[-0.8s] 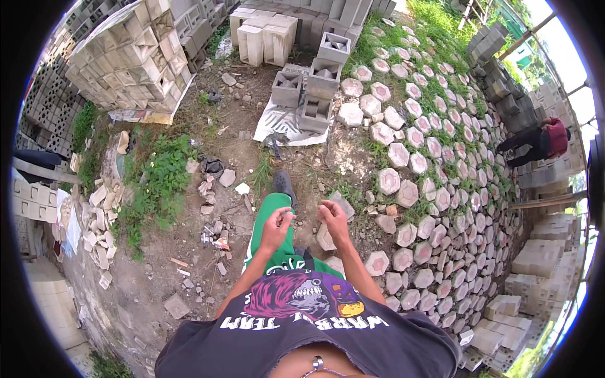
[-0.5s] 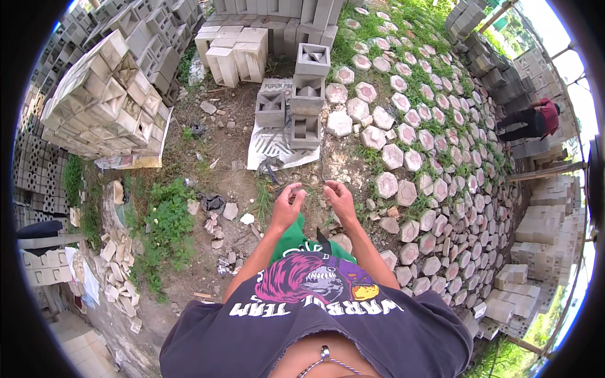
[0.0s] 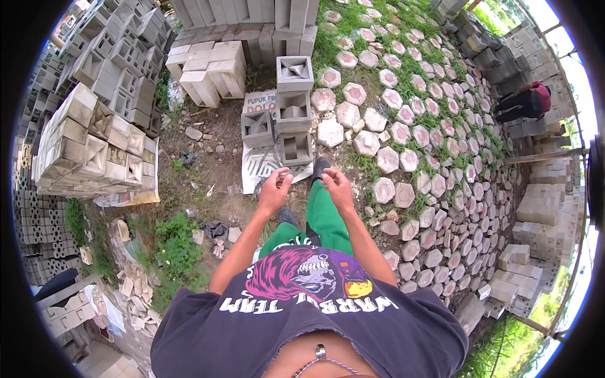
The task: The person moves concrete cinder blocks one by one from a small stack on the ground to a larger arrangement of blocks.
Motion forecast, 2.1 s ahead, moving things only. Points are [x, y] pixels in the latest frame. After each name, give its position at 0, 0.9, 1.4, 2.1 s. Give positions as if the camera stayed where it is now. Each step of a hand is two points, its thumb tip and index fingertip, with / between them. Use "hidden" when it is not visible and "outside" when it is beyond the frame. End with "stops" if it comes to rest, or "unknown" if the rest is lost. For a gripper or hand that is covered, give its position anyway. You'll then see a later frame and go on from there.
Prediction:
left hand: [290, 178]/[287, 171] [286, 120]/[275, 115] [282, 120]/[277, 119] [282, 131]/[278, 125]
right hand: [324, 175]/[324, 171] [316, 117]/[320, 117] [304, 118]/[311, 110] [315, 123]/[316, 109]

